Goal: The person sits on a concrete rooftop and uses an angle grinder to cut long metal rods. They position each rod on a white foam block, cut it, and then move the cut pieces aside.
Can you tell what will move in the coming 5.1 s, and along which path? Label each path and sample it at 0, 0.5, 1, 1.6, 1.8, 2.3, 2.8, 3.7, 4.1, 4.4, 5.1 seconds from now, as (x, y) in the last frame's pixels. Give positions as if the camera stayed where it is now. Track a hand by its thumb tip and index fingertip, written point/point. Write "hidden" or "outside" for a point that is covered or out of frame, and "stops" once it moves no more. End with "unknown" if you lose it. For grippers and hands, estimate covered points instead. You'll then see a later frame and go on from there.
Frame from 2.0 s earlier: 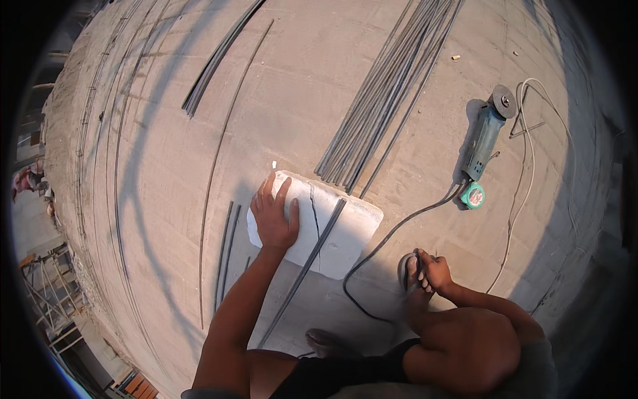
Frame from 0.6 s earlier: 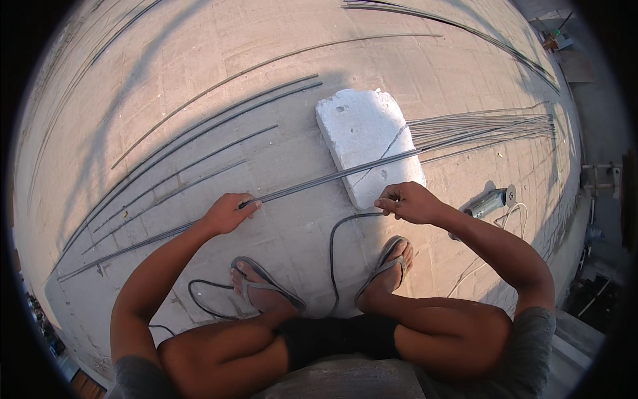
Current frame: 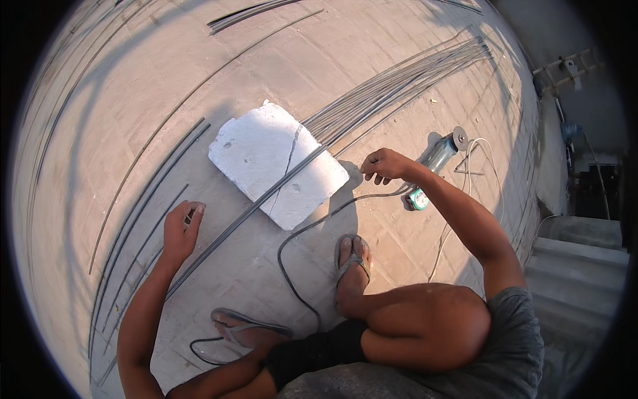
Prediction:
long thin metal rod: hidden hidden hidden hidden (398, 87) (402, 108) (411, 114) stops
left hand: (201, 210)/(202, 209) (241, 140)/(240, 130) (246, 142)/(243, 130) stops
right hand: (363, 170)/(363, 174) (356, 137)/(346, 126) (347, 114)/(343, 111) (351, 119)/(348, 114) (366, 129)/(358, 120) (383, 155)/(379, 145) (372, 153)/(376, 148) (351, 121)/(346, 116) (339, 105)/(335, 100) (336, 105)/(334, 102) (331, 98)/(331, 94)

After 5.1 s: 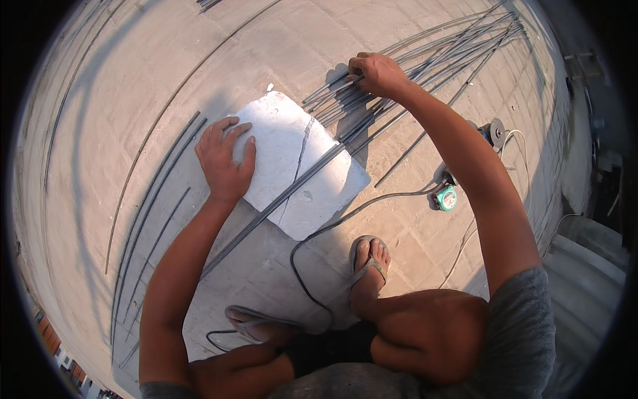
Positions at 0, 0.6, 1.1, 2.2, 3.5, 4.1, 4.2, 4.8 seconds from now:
right hand: (354, 77)/(354, 72) (364, 81)/(355, 75) (388, 113)/(383, 105) (387, 130)/(389, 124) (368, 104)/(359, 98) (371, 112)/(366, 106) (369, 109)/(366, 105) (402, 92)/(391, 89)

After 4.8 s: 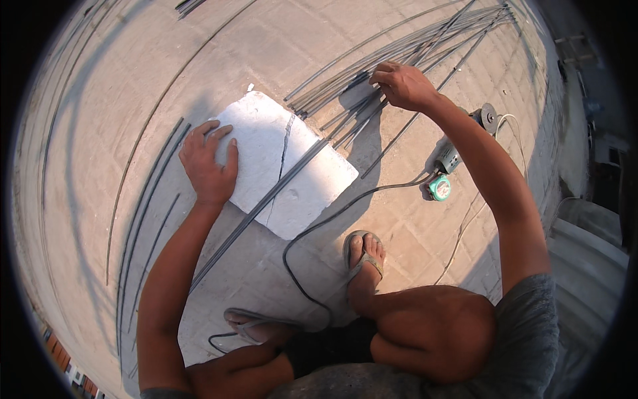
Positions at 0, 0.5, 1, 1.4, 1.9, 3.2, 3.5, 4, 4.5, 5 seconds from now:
long thin metal rod: hidden (418, 74) (435, 66) (446, 76) (456, 91) (449, 91) stops
pair of thin metal rods: hidden hidden hidden (413, 65) (413, 65) (406, 72) (432, 82) (443, 86) stops
right hand: (384, 82)/(373, 79) (416, 88)/(419, 103) (403, 83)/(398, 89) (416, 96)/(425, 98) (435, 109)/(437, 106) (389, 88)/(383, 95) (409, 112)/(410, 120) (422, 124)/(423, 119) (404, 115)/(403, 109) (334, 93)/(329, 86)

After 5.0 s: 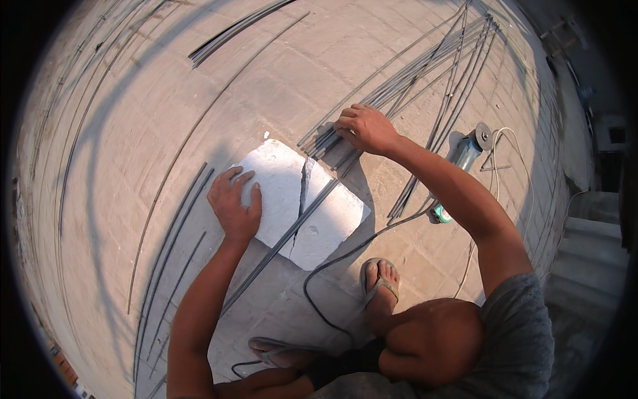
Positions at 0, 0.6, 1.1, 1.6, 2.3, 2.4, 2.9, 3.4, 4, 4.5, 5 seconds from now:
pair of dark metal rods: (397, 102) (397, 102) (397, 102) (397, 102) (397, 102) (397, 102) (395, 107) (416, 111) (435, 119) stops
right hand: (343, 135)/(338, 129) (327, 117)/(333, 110) (335, 134)/(337, 128) (339, 130)/(332, 128) (346, 137)/(341, 131) (348, 136)/(342, 127) (359, 144)/(351, 140) (403, 175)/(395, 168) (388, 149)/(387, 143) (363, 134)/(358, 129) (355, 124)/(351, 121)

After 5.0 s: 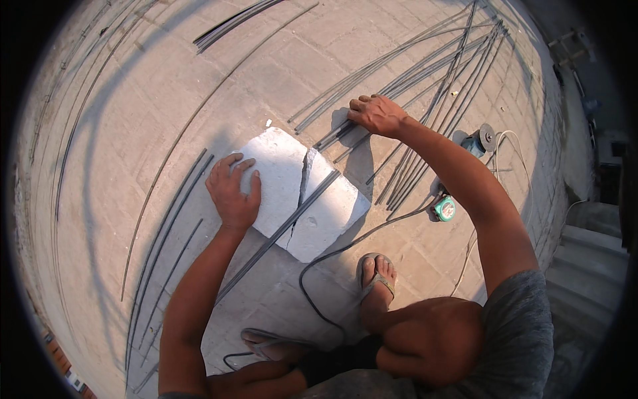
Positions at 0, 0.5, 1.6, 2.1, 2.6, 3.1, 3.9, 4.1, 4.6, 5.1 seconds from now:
small bunch of grey metal rods: (267, 244) (267, 244) (267, 244) (267, 244) (267, 244) (267, 244) (230, 281) (234, 278) (272, 259) (321, 240)
left hand: (255, 176)/(252, 164) (255, 177)/(251, 163) (247, 174)/(246, 161) (249, 174)/(247, 160) (248, 174)/(246, 161) (250, 176)/(247, 162) (224, 270)/(227, 276) (229, 280)/(231, 293) (266, 259)/(264, 276) (295, 266)/(290, 273)
right hand: (358, 118)/(354, 114) (360, 112)/(356, 107) (422, 177)/(421, 172) (420, 204)/(420, 175) (420, 194)/(411, 164) (423, 188)/(413, 156) (401, 246)/(390, 230) (369, 276)/(362, 259) (285, 275)/(280, 266) (342, 204)/(346, 222)

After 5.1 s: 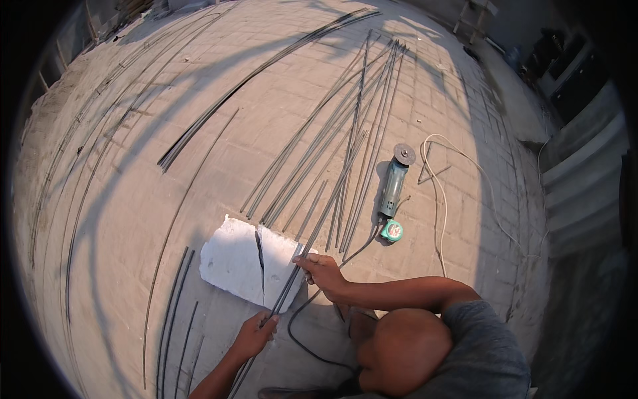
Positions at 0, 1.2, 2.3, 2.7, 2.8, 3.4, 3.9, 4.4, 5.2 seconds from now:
small bunch of grey metal rods: (286, 289) (284, 266) (303, 246) (313, 230) (316, 225) (329, 208) (332, 206) (324, 208) (305, 234)
left hand: (276, 318)/(277, 326) (253, 335)/(256, 348) (256, 352)/(255, 360) (264, 339)/(265, 350) (271, 334)/(271, 346) (285, 311)/(284, 327) (290, 314)/(286, 328) (292, 291)/(289, 306) (278, 296)/(269, 281)
right hand: (294, 258)/(304, 271) (327, 187)/(321, 188) (347, 154)/(342, 155) (356, 132)/(351, 134) (357, 131)/(353, 133) (358, 123)/(358, 124) (361, 120)/(360, 120) (342, 150)/(337, 152) (338, 159)/(331, 161)

